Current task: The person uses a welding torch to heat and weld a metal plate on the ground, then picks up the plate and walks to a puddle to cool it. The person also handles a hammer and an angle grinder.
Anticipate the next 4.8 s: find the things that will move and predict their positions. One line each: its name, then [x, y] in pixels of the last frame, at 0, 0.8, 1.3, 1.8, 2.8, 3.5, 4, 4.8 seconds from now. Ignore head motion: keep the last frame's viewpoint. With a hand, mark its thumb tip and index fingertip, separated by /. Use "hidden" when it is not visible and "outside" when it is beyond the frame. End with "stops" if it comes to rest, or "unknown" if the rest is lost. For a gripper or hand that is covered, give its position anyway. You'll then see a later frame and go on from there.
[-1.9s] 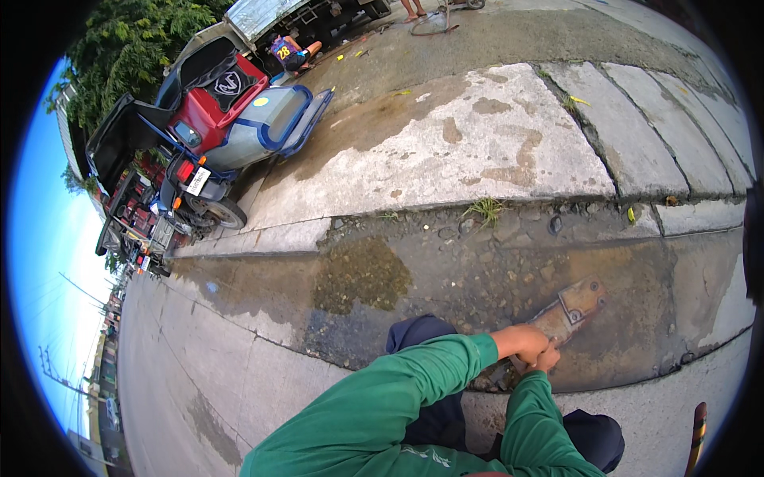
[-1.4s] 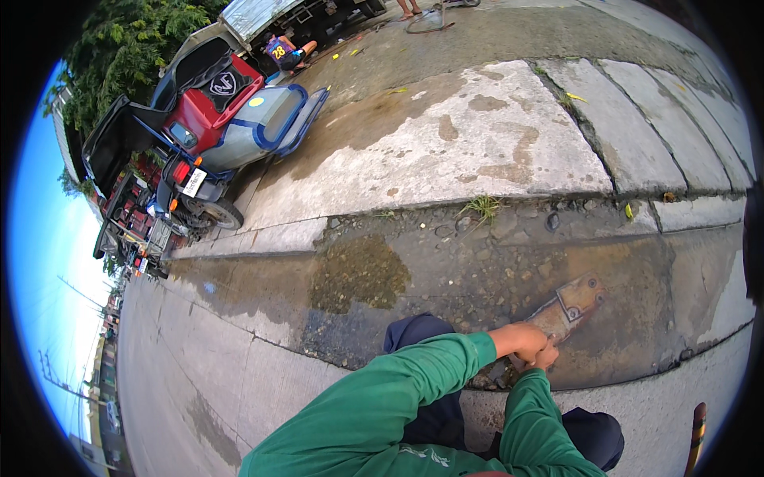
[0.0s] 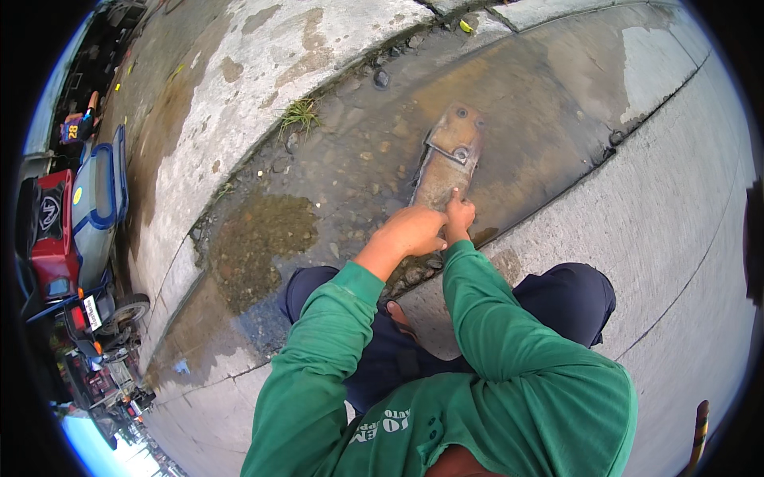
rusty steel plate with smaller holed plate on top: [445, 168] [487, 49] outside hidden hidden hidden hidden hidden
left hand: [441, 247]/[440, 226] [274, 415]/[269, 402] [96, 294]/[101, 300] [139, 10]/[145, 38] outside unknown
right hand: [455, 187]/[459, 200] [563, 83]/[554, 130] unknown

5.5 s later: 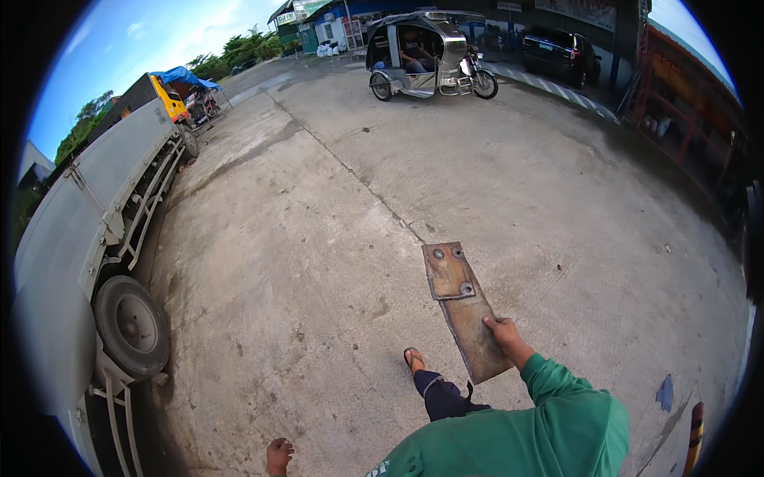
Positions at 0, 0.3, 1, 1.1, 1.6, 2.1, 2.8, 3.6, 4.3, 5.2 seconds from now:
rusty steel plate with smaller holed plate on top: [463, 310] [374, 226] [286, 150] [283, 144] [272, 122] [268, 110] [252, 103] [234, 101] [221, 104] [213, 105]
left hand: [287, 446]/[287, 445] [281, 392]/[286, 398] [193, 214]/[194, 218] [197, 197]/[197, 200] [208, 188]/[208, 190] [204, 146]/[204, 149] [209, 138]/[209, 141] [216, 128]/[216, 130] [217, 105]/[217, 106] [209, 108]/[209, 108]
right hand: [482, 317]/[481, 326] [389, 229]/[393, 241] [292, 149]/[294, 156] [288, 143]/[290, 150] [274, 121]/[275, 126] [267, 110]/[269, 114] [252, 102]/[254, 105] [235, 99]/[236, 101] [224, 103]/[225, 104] [217, 103]/[218, 104]

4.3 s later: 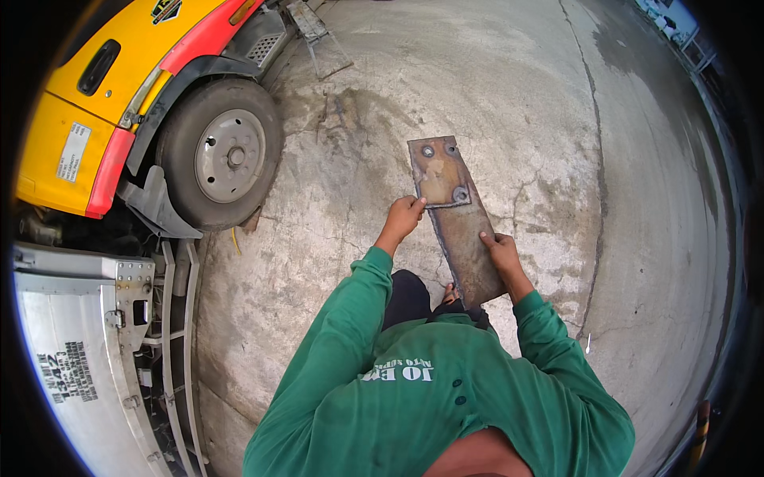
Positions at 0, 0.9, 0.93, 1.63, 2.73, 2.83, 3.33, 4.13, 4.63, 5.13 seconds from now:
rusty steel plate with smaller holed plate on top: [455, 219] [419, 31] [417, 27] outside outside outside outside outside [415, 57] [490, 225]
left hand: [425, 197]/[421, 210] [389, 28]/[390, 34] [388, 25]/[389, 30] outside outside outside outside outside [428, 37]/[430, 46] [488, 179]/[489, 188]
right hand: [481, 234]/[481, 243] [442, 34]/[445, 42] [440, 29]/[443, 37] outside outside outside outside outside [375, 27]/[382, 29] [283, 162]/[283, 166]

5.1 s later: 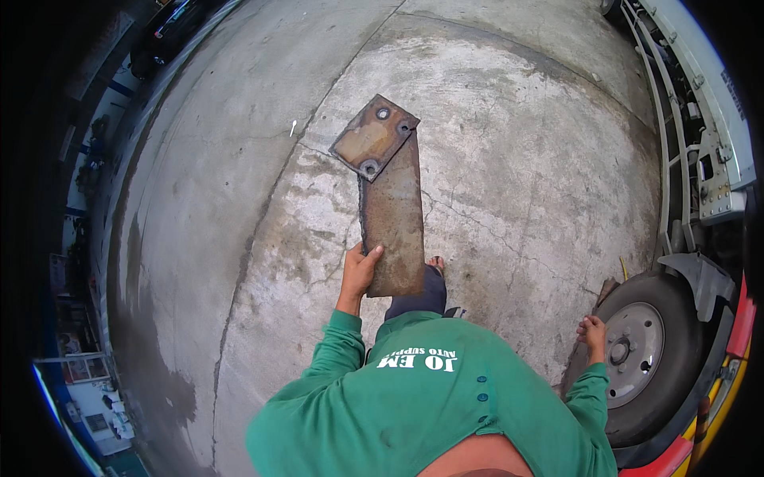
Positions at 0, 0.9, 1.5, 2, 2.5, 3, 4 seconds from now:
rusty steel plate with smaller holed plate on top: [389, 197] outside outside outside outside outside outside
left hand: [382, 243]/[382, 239] outside outside outside outside outside outside
right hand: [586, 318]/[586, 316] [571, 12]/[572, 16] [574, 34]/[575, 40] outside outside outside outside

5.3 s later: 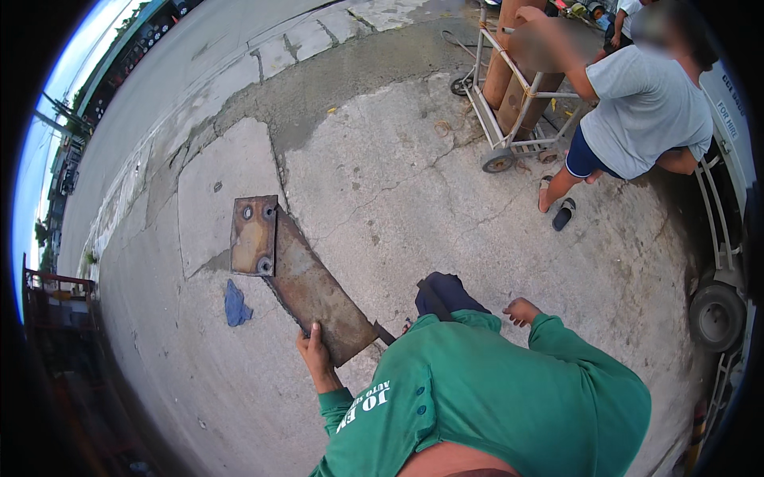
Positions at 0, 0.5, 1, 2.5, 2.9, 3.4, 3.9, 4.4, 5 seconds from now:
rusty steel plate with smaller holed plate on top: [298, 279] [271, 95] [313, 17] outside outside outside outside outside [560, 5]
left hand: [315, 324]/[314, 319] [271, 116]/[271, 122] [304, 26]/[303, 31] outside outside outside outside outside [554, 1]/[554, 3]
right hand: [502, 311]/[506, 314] [428, 113]/[433, 118] [413, 87]/[420, 98] [473, 23]/[472, 22] [477, 22]/[474, 23] [497, 18]/[497, 22] [503, 4]/[502, 6] [530, 9]/[530, 11] [555, 12]/[553, 13]

